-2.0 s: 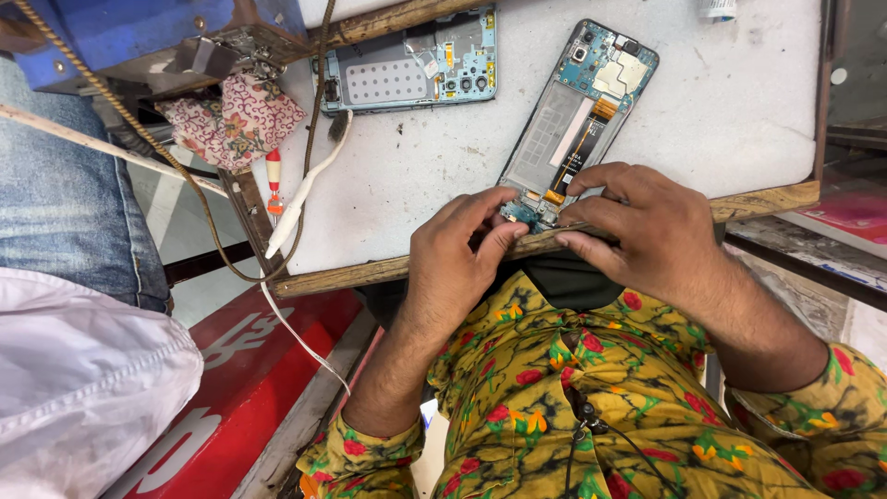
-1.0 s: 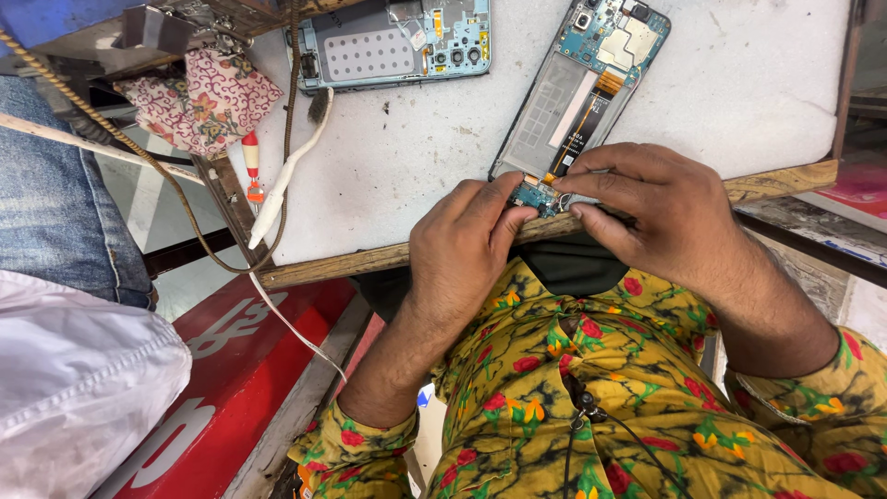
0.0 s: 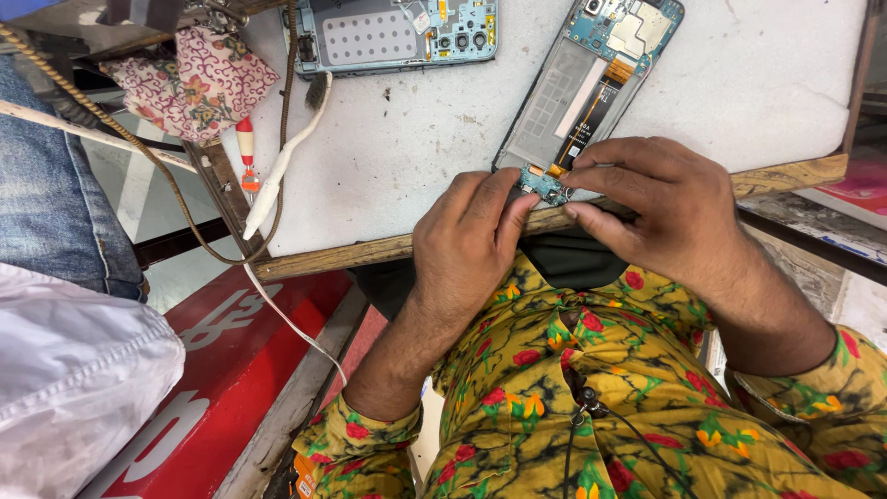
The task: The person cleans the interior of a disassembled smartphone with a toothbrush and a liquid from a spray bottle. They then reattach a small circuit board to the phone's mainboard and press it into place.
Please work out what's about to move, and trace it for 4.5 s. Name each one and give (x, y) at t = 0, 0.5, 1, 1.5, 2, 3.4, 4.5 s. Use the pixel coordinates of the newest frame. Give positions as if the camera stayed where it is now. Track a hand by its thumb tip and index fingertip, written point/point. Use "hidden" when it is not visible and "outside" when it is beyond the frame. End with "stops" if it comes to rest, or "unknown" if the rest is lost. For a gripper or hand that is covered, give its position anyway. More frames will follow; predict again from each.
left hand: (533, 199)/(515, 172) (532, 197)/(516, 168) (537, 207)/(516, 168) (522, 196)/(516, 172) (518, 195)/(510, 175) (525, 195)/(519, 174) (552, 217)/(540, 193)
right hand: (573, 212)/(573, 178) (594, 197)/(576, 178) (588, 212)/(581, 196) (584, 221)/(576, 204) (598, 205)/(581, 188) (603, 210)/(585, 198) (597, 204)/(585, 188)

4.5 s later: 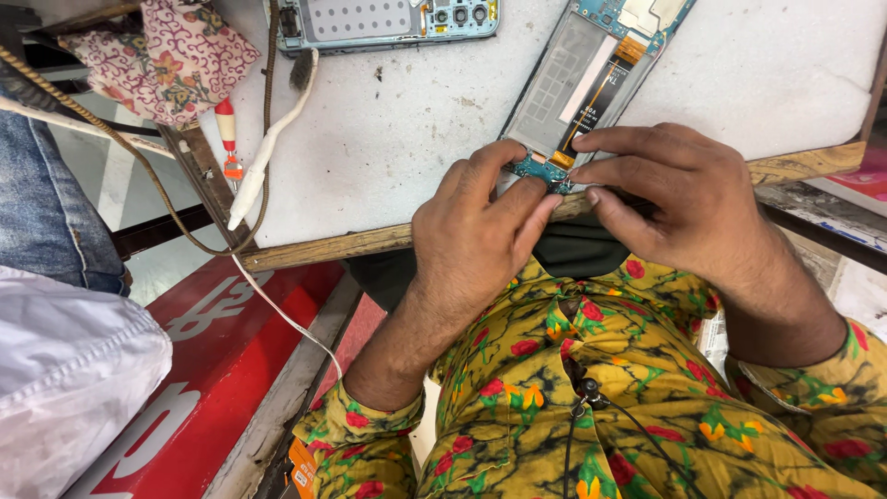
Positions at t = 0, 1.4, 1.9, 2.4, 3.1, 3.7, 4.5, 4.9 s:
opened smartphone with orange flex cable: (593, 75) (593, 75) (593, 75) (593, 75) (593, 75) (606, 71) (605, 47) (595, 47)
small teal circuit board: (545, 173) (549, 176) (558, 176) (548, 173) (552, 172) (555, 171) (582, 145) (589, 150)
left hand: (553, 206)/(542, 181) (557, 208)/(545, 174) (555, 203)/(545, 166) (535, 210)/(548, 173) (521, 216)/(542, 175) (541, 183)/(527, 137) (538, 185)/(562, 145) (542, 184)/(571, 141)
right hand: (600, 193)/(588, 177) (612, 186)/(591, 172) (612, 188)/(588, 174) (613, 190)/(589, 173) (604, 211)/(580, 192) (650, 159)/(641, 140) (605, 178)/(600, 157) (603, 172)/(604, 159)

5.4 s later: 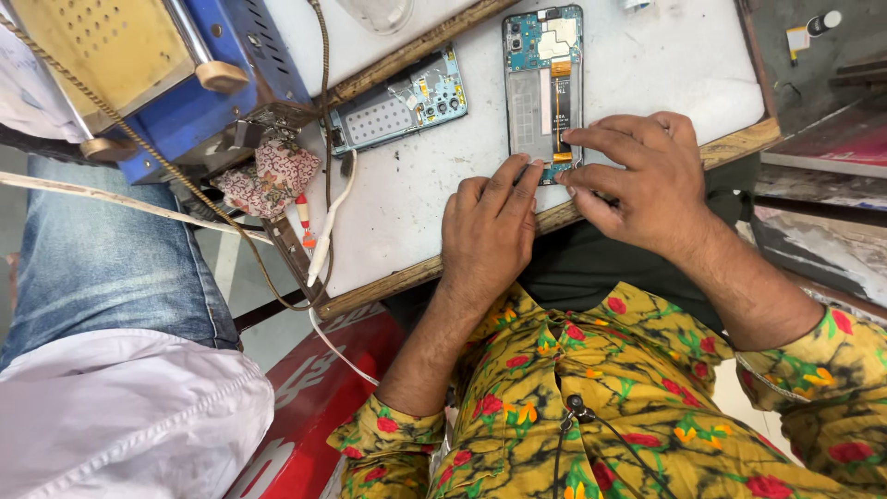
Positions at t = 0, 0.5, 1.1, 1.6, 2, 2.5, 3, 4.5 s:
left hand: (527, 207)/(535, 159) (526, 215)/(538, 166) (520, 218)/(527, 175) (519, 224)/(530, 183) (520, 221)/(531, 179) (519, 217)/(527, 173) (514, 216)/(523, 174) (164, 158)/(156, 158)
right hand: (578, 187)/(571, 178) (575, 189)/(571, 180) (564, 192)/(560, 188) (565, 193)/(560, 189) (565, 196)/(563, 193) (568, 194)/(559, 191) (564, 196)/(561, 193) (559, 201)/(548, 179)

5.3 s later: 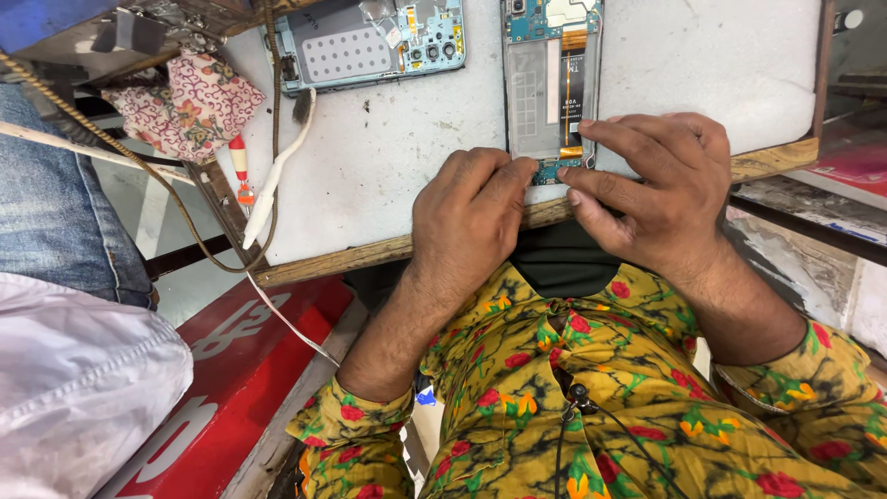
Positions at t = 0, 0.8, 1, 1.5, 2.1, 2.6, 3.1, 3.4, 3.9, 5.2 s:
left hand: (520, 186)/(527, 161) (524, 184)/(531, 159) (523, 182)/(530, 160) (522, 181)/(530, 156) (532, 173)/(533, 154) stops

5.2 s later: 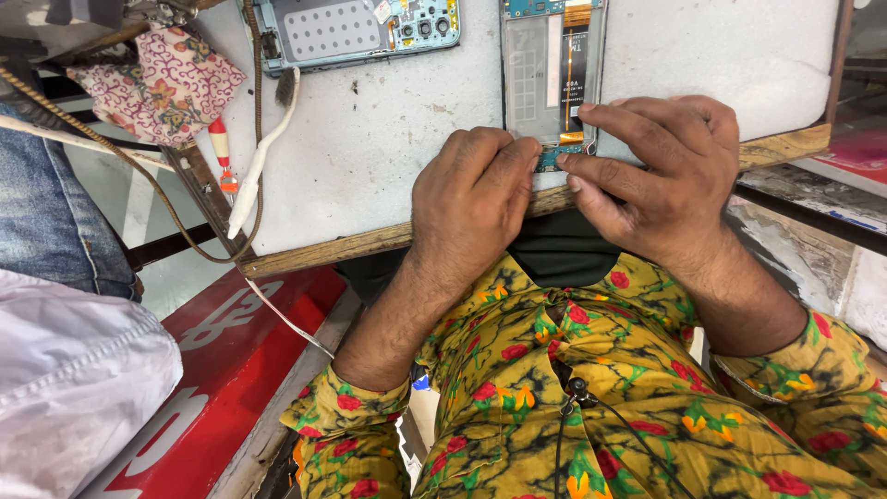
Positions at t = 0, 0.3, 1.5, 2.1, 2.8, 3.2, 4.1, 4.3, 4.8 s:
right hand: (568, 172)/(572, 162) (569, 172)/(571, 163) (571, 177)/(571, 164) (572, 176)/(570, 166) (568, 179)/(567, 156) (571, 168)/(580, 154) (580, 162)/(583, 146) (581, 159)/(585, 146) (583, 162)/(592, 151)

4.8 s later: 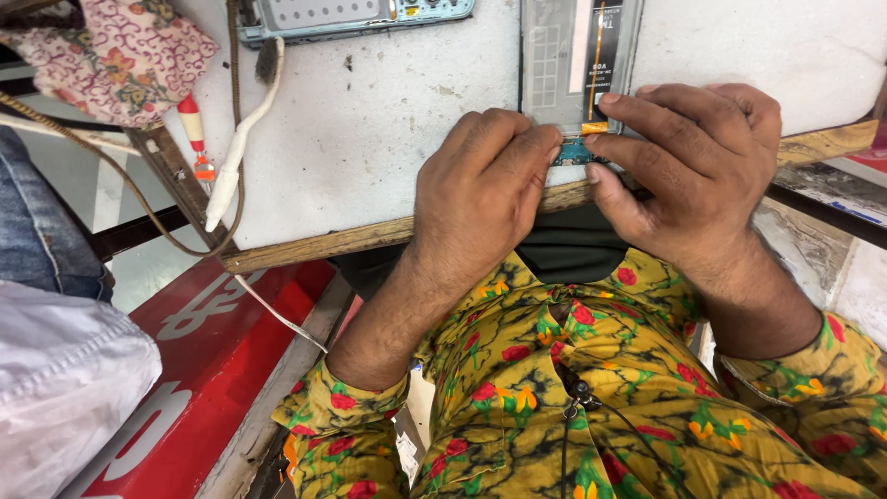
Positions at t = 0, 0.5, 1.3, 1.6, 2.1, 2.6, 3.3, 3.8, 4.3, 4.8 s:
left hand: (546, 160)/(549, 137) (539, 184)/(548, 161) (544, 188)/(556, 158) (543, 184)/(549, 157) (544, 177)/(551, 156) (542, 184)/(548, 161) (540, 179)/(550, 156) (538, 175)/(542, 159) (516, 165)/(515, 150) (444, 157)/(455, 131)
right hand: (590, 161)/(602, 150) (589, 161)/(598, 148) (589, 161)/(600, 150) (589, 161)/(599, 149) (590, 160)/(600, 149) (586, 158)/(598, 148) (586, 160)/(597, 149) (588, 164)/(595, 147) (573, 183)/(559, 149) (588, 171)/(582, 149)

